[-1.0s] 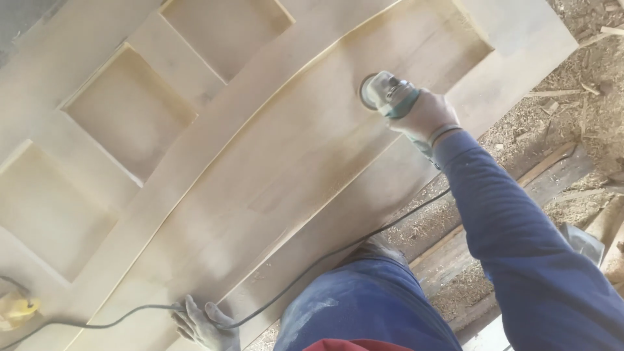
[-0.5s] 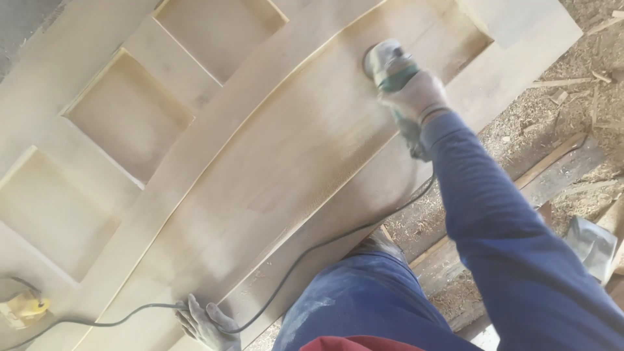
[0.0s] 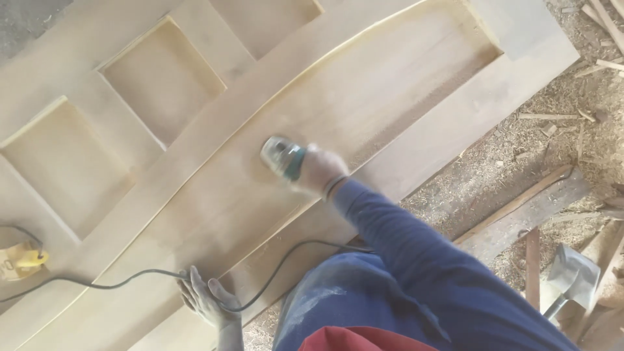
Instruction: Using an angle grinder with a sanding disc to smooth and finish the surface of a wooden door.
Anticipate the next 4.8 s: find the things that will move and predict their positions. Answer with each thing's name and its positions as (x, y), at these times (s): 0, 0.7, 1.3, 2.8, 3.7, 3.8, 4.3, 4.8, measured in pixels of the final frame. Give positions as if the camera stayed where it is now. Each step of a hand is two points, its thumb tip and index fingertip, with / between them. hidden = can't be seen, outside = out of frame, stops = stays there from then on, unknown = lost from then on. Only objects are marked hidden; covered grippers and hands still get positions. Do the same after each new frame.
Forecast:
teal and silver corded angle grinder: (292, 163) (358, 149) (369, 120) (394, 84) (322, 126) (341, 115) (433, 75) (463, 93)
left hand: (211, 278)/(192, 267) (208, 282)/(191, 269) (193, 289)/(175, 275) (178, 295)/(149, 295) (376, 149)/(354, 138) (396, 143)/(378, 131) (472, 124)/(453, 106) (489, 152)/(466, 122)
right hand: (294, 178)/(312, 162) (354, 170)/(371, 155) (356, 134)/(374, 127) (376, 104)/(396, 97) (322, 141)/(339, 121) (340, 132)/(359, 112) (422, 95)/(447, 83) (445, 105)/(473, 98)

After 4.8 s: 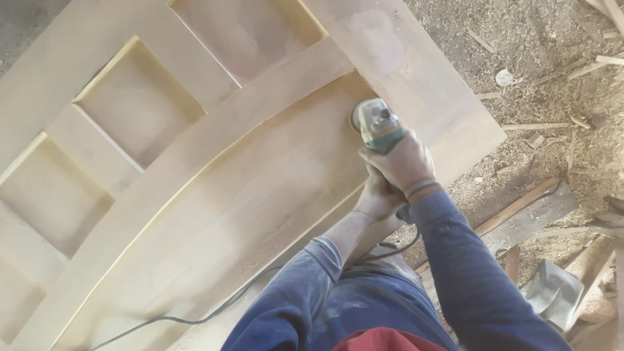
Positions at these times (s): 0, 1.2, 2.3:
teal and silver corded angle grinder: (384, 137) (276, 194) (259, 211)
left hand: (415, 196)/(395, 163) (331, 231)/(312, 209) (301, 258)/(280, 225)
right hand: (362, 154)/(395, 141) (270, 214)/(296, 191) (246, 232)/(274, 208)

